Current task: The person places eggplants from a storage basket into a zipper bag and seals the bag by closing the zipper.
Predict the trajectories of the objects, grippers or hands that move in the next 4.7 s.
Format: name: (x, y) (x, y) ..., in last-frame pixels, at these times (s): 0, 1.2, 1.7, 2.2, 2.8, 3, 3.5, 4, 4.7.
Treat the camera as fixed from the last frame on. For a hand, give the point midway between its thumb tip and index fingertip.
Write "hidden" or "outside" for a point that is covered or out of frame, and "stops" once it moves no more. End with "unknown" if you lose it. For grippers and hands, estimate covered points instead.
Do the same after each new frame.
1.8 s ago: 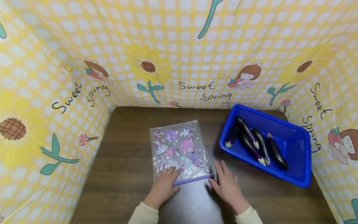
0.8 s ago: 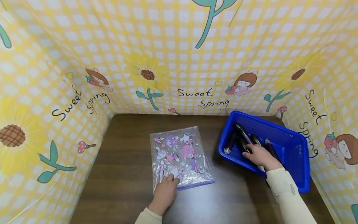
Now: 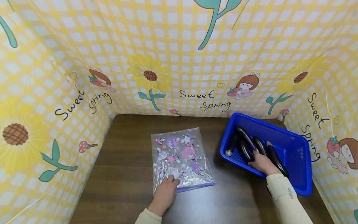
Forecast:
dark purple eggplant: (249, 155) (242, 167) (222, 187) (205, 201) (202, 199) (202, 195) (205, 188) (206, 182) (203, 176)
left hand: (171, 184) (178, 182) (180, 182) (182, 182) (182, 186) stops
right hand: (243, 159) (235, 171) (217, 193) (203, 206) (198, 203) (199, 201) (202, 195) (203, 194) (205, 200)

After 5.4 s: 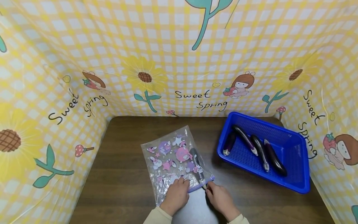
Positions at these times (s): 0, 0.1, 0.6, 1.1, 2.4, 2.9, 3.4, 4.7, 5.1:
dark purple eggplant: (229, 142) (229, 142) (229, 142) (229, 142) (229, 142) (229, 142) (231, 142) (236, 142) (239, 151)
right hand: (201, 189) (201, 191) (199, 189) (198, 187) (219, 154) (213, 155) (217, 154) (231, 148) (233, 154)

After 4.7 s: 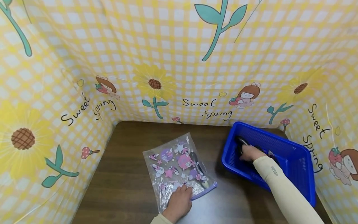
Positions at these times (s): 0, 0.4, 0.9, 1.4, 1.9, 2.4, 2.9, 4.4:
dark purple eggplant: (240, 151) (243, 160) (247, 150) (224, 184) (207, 202) (204, 200) (201, 197) (197, 190)
left hand: (183, 197) (183, 197) (184, 196) (184, 193) (186, 190) (185, 187) (187, 190) (186, 190)
right hand: (235, 156) (237, 162) (238, 152) (214, 185) (199, 200) (198, 197) (195, 195) (198, 206)

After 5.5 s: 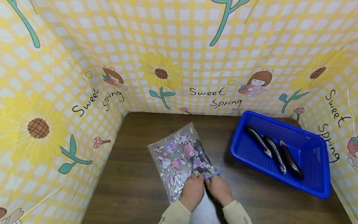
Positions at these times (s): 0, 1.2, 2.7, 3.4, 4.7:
dark purple eggplant: (275, 153) (275, 153) (268, 148) (272, 147) (265, 144)
right hand: (202, 182) (251, 144) (257, 148) (261, 146) (253, 143)

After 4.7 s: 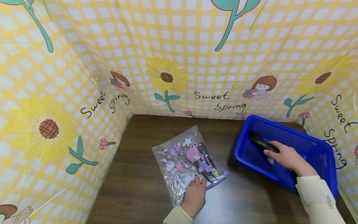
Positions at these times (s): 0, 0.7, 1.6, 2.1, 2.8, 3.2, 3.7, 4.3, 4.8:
dark purple eggplant: (270, 147) (254, 159) (241, 170) (231, 183) (224, 190) (223, 201) (222, 205) stops
right hand: (258, 147) (244, 157) (231, 169) (222, 183) (216, 192) (216, 199) (215, 202) (213, 198) (212, 197)

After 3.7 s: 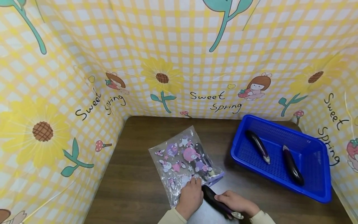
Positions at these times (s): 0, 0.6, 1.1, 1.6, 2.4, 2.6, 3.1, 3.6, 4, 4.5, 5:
dark purple eggplant: (219, 204) (218, 202) (218, 202) (217, 202) (215, 199) (215, 199) (217, 199) (216, 196) (212, 190) (209, 186) (204, 182)
right hand: (212, 201) (210, 198) (209, 196) (208, 195) (207, 191) (208, 191) (221, 211) (219, 208) (213, 200) (210, 196) (205, 192)

